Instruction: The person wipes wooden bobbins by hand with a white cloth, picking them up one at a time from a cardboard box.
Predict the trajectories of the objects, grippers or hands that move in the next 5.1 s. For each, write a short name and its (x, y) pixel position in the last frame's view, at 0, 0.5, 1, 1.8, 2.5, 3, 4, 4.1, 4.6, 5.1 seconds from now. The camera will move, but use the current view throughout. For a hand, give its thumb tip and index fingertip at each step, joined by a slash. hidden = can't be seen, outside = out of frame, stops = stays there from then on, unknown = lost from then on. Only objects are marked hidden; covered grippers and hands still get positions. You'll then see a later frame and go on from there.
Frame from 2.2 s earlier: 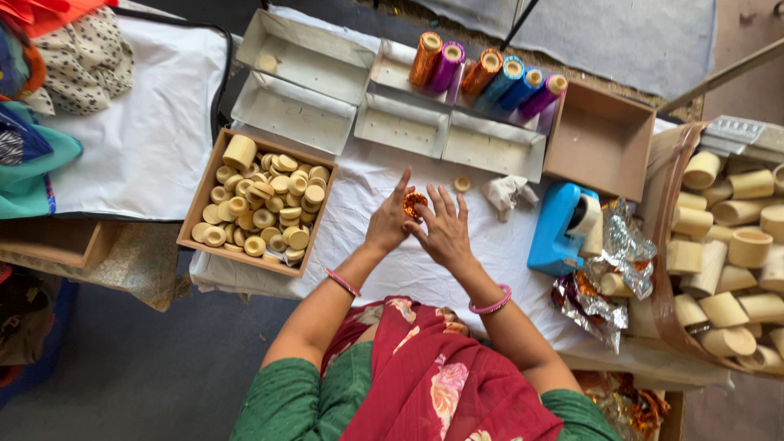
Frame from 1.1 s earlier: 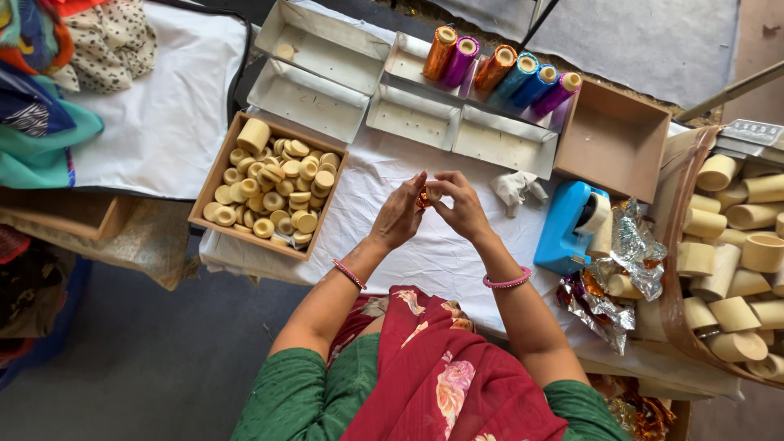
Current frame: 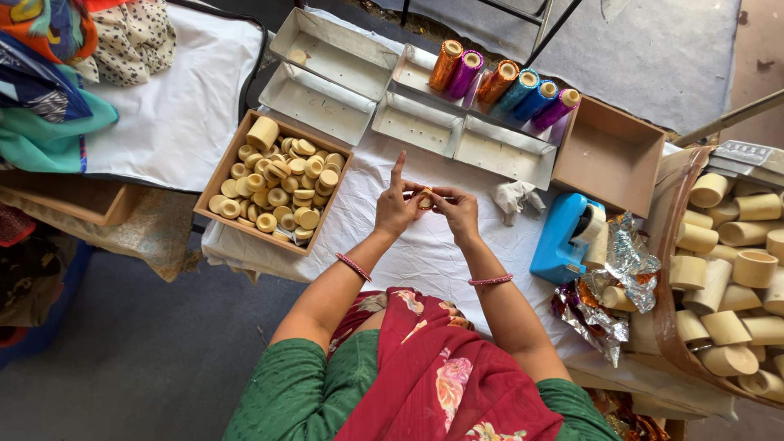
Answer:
orange foil-wrapped bobbin: (421, 203) (424, 207) (423, 210) (411, 201) (417, 206) (414, 206) (405, 23) (407, 27) (409, 45) (409, 45)
small round wooden cap: (424, 201) (425, 202) (423, 206) hidden hidden (419, 201) (414, 7) (414, 11) (414, 28) (414, 28)
left hand: (425, 196)/(399, 152) (427, 205)/(415, 168) (424, 211)/(399, 169) (419, 201)/(391, 167) (410, 193)/(390, 167) (409, 196)/(382, 169) (386, 225)/(381, 218) stops
right hand: (432, 194)/(432, 190) (432, 196)/(432, 193) (427, 200)/(428, 196) (403, 229)/(419, 187) (403, 232)/(417, 195) (410, 222)/(422, 186) (427, 63)/(424, 34) (432, 64)/(425, 40) (427, 70)/(452, 38) (426, 83)/(452, 55)

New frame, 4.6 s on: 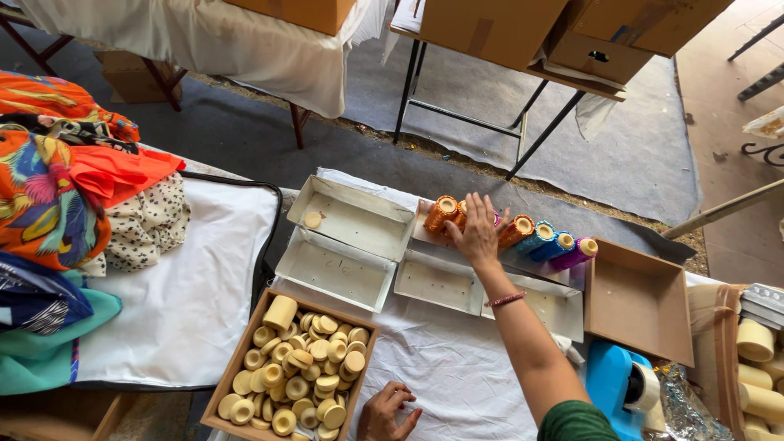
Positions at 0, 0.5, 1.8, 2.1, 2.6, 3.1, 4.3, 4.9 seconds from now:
plain wooden bobbin: hidden hidden hidden outside (445, 413) (416, 400) outside (492, 417)
white wiping cloth: (566, 349) (566, 349) (566, 349) (566, 349) (566, 349) (505, 379) outside outside
left hand: (419, 411)/(411, 400) (421, 407)/(412, 399) (384, 404)/(375, 393) (432, 411)/(426, 396) (458, 394)/(447, 378) (419, 392)/(400, 374) (535, 411)/(540, 416) (477, 395)/(499, 404)
right hand: (445, 223)/(469, 194) (445, 234)/(468, 206) outside outside (485, 429)/(486, 397) (510, 378)/(514, 368) outside/(583, 440) outside

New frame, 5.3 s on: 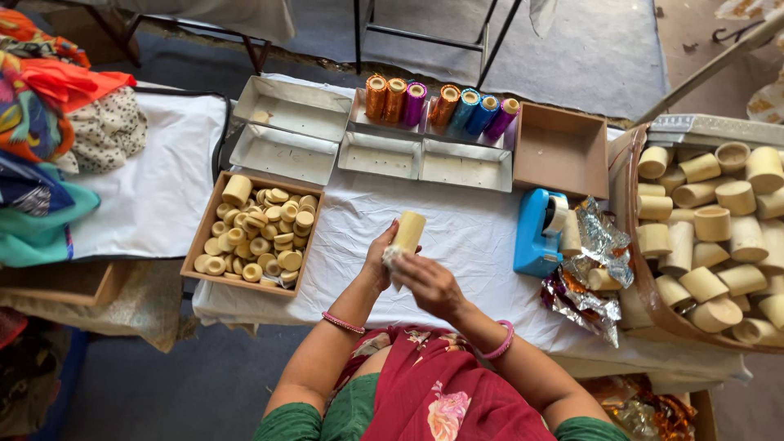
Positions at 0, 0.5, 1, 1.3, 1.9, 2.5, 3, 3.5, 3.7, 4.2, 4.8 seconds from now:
plain wooden bobbin: (407, 238) (407, 241) (408, 238) (410, 237) (417, 232) (406, 238) (405, 225) (404, 228) (402, 237) (393, 225) (399, 235)
white wiping cloth: (393, 260) (401, 212) (409, 179) (415, 178) (417, 221) (418, 190) (394, 201) (386, 196) (404, 178) (385, 197) (397, 188)
left hand: (394, 221)/(414, 232) (400, 218)/(417, 230) (403, 220)/(415, 227) (404, 220)/(419, 229) (404, 216)/(426, 224) (396, 218)/(413, 230) (391, 212)/(411, 219) (386, 216)/(404, 219) (390, 220)/(407, 226) (379, 209)/(398, 215) (386, 216)/(407, 226)
right hand: (411, 269)/(399, 263) (416, 242)/(414, 238) (415, 225)/(415, 216) (422, 225)/(417, 214) (419, 256)/(415, 251) (427, 229)/(421, 220) (413, 242)/(405, 229) (399, 248)/(388, 243) (415, 221)/(409, 211) (401, 236)/(389, 226) (412, 228)/(401, 218)

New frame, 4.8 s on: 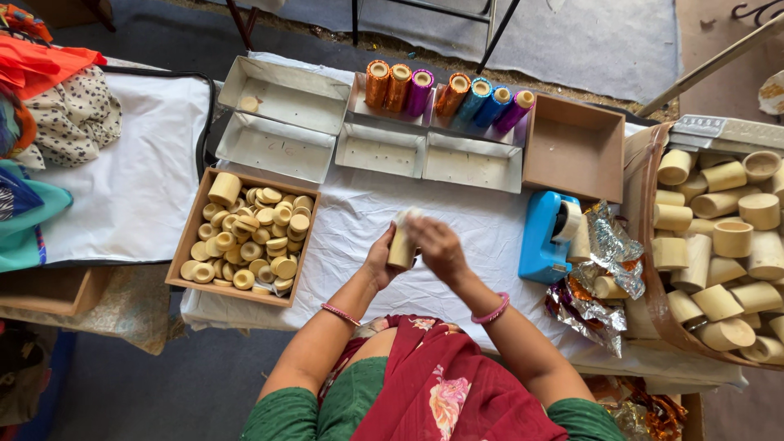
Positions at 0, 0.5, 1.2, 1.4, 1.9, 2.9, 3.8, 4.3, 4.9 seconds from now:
white wiping cloth: (408, 220) (415, 216) (416, 221) (427, 230) (417, 234) (422, 238) (397, 243) (425, 226) (420, 232)
left hand: (390, 222)/(411, 232) (397, 221)/(414, 234) (387, 222)/(406, 231) (416, 253)/(411, 234) (403, 251)/(400, 220) (403, 256)/(407, 226) (386, 223)/(410, 236) (397, 228)/(415, 239) (403, 228)/(412, 231)
right hand: (418, 240)/(407, 230) (424, 230)/(416, 222) (424, 235)/(414, 226) (433, 230)/(428, 217) (417, 239)/(414, 230) (423, 239)/(422, 231) (408, 255)/(397, 250) (436, 239)/(432, 234) (430, 244)/(429, 223)

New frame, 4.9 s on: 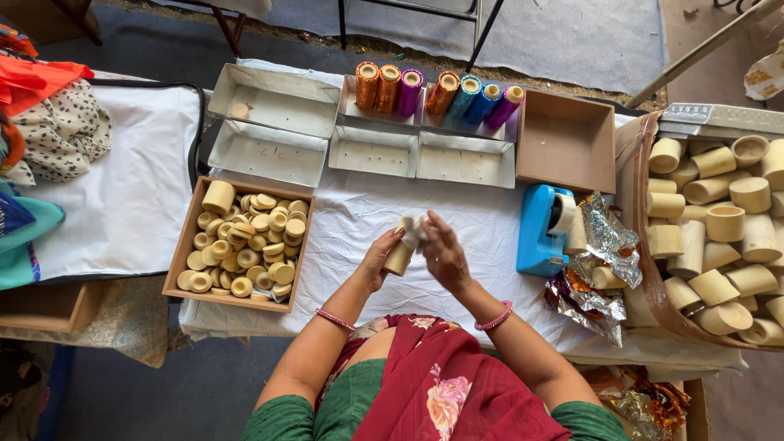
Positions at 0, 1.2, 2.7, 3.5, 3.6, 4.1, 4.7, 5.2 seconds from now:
white wiping cloth: (415, 230) (404, 236) (411, 226) (413, 219) (407, 225) (391, 242) (396, 241) (411, 227)
right hand: (425, 242)/(423, 221) (405, 254)/(403, 237) (419, 235)/(409, 224) (420, 235)/(415, 219) (411, 235)/(406, 224) (407, 250)/(395, 240) (408, 249)/(396, 239) (414, 239)/(407, 226)

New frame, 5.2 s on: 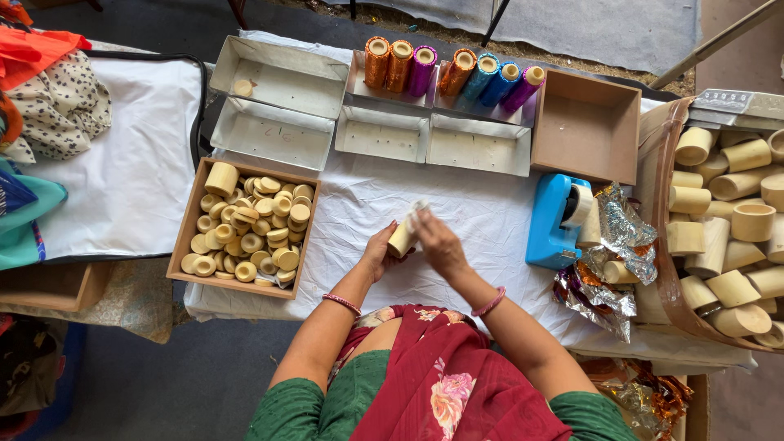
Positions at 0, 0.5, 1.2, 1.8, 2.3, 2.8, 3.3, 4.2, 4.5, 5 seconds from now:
white wiping cloth: (416, 216) (422, 212) (401, 233) (423, 208) (423, 208) (423, 205) (418, 216) (406, 229) (415, 214) (394, 236)
right hand: (419, 228)/(412, 214) (426, 230)/(416, 215) (415, 244)/(398, 233) (429, 219)/(418, 207) (428, 220)/(417, 207) (428, 220)/(420, 207) (420, 228)/(412, 218) (416, 245)/(405, 233) (420, 237)/(408, 217) (404, 254)/(390, 242)

